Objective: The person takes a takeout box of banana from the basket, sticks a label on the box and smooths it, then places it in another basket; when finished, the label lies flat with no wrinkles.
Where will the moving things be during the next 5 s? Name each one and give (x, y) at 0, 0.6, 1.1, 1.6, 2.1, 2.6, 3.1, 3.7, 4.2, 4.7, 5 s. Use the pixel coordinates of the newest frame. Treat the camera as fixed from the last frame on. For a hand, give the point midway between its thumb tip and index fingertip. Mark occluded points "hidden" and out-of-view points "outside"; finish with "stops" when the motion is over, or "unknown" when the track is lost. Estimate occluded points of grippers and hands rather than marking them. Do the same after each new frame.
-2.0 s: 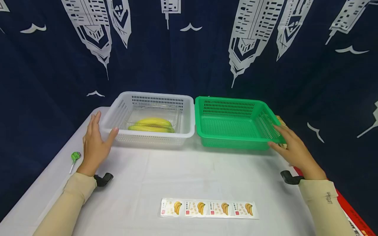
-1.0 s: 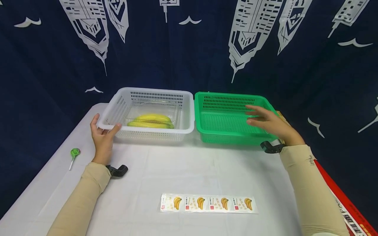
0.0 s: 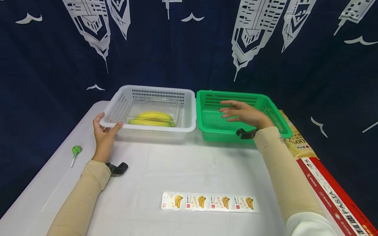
clear plastic box of bananas: (154, 112) (154, 112) (154, 112) (154, 112) (154, 112) (154, 112) (153, 112) (156, 111) (159, 106) (160, 102) (165, 107)
right hand: (226, 109) (210, 107) (201, 105) (191, 104) (182, 104) (176, 106) (174, 106) (175, 104) (181, 99) (189, 98) (196, 104)

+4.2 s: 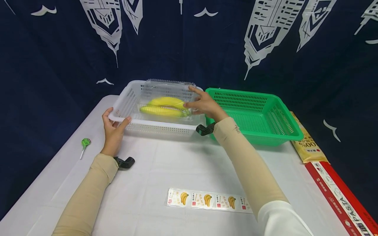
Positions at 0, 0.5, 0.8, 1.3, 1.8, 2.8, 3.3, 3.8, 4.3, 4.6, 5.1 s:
clear plastic box of bananas: (168, 102) (170, 99) (174, 104) (184, 113) (188, 130) (210, 160) (214, 162) (213, 157) stops
left hand: (125, 112) (125, 112) (125, 112) (126, 112) (126, 112) (126, 112) (126, 112) (126, 113) (124, 111) (131, 110) (157, 137)
right hand: (190, 96) (199, 96) (206, 102) (216, 113) (223, 127) (243, 157) (246, 160) (243, 153) (243, 153) (244, 152) (234, 165)

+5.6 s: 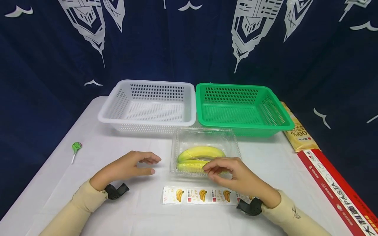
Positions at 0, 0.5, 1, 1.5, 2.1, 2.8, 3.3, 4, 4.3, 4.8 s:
banana label sticker: (175, 195) (175, 195) (175, 195) (173, 198) (175, 197) (176, 197) (182, 196) (179, 187) (183, 185) (191, 176)
left hand: (162, 167) (166, 193) (165, 201) (168, 205) (173, 204) (169, 206) (165, 206) (169, 170) (170, 149) (177, 136)
right hand: (210, 174) (191, 202) (185, 201) (183, 202) (181, 203) (184, 202) (194, 195) (197, 186) (196, 184) (199, 173)

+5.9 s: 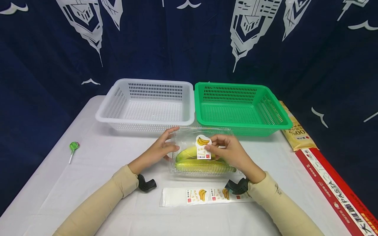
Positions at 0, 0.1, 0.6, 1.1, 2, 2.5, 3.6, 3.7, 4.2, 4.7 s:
right hand: (210, 147) (211, 145) (212, 142) (213, 141) (211, 146) (209, 145) (259, 125) (265, 124) (294, 113) (300, 115)

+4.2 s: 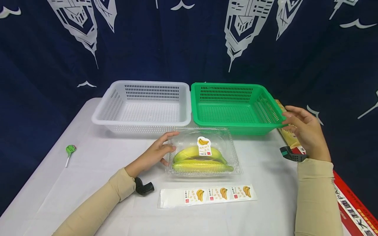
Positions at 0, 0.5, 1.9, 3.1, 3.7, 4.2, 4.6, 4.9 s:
clear plastic box of bananas: (202, 153) (202, 152) (206, 157) (212, 129) (216, 110) (218, 100) (223, 94) (227, 90)
banana label sticker: (204, 146) (204, 146) (209, 150) (211, 122) (215, 102) (218, 93) (222, 87) (226, 82)
left hand: (180, 140) (180, 140) (184, 146) (182, 119) (187, 103) (192, 92) (198, 86) (202, 82)
right hand: (289, 112) (295, 113) (281, 117) stops

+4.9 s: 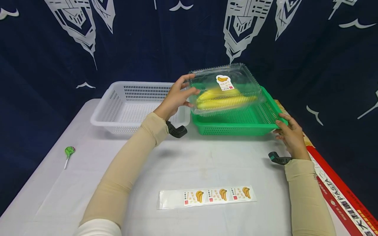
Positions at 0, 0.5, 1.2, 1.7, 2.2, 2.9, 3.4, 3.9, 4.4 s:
clear plastic box of bananas: (226, 90) (233, 92) (232, 102) (230, 108) (230, 108) (234, 109) stops
banana label sticker: (224, 83) (233, 85) (232, 95) (232, 102) stops
left hand: (201, 83) (211, 84) (214, 91) (216, 94) (217, 94) (218, 94) (220, 99) stops

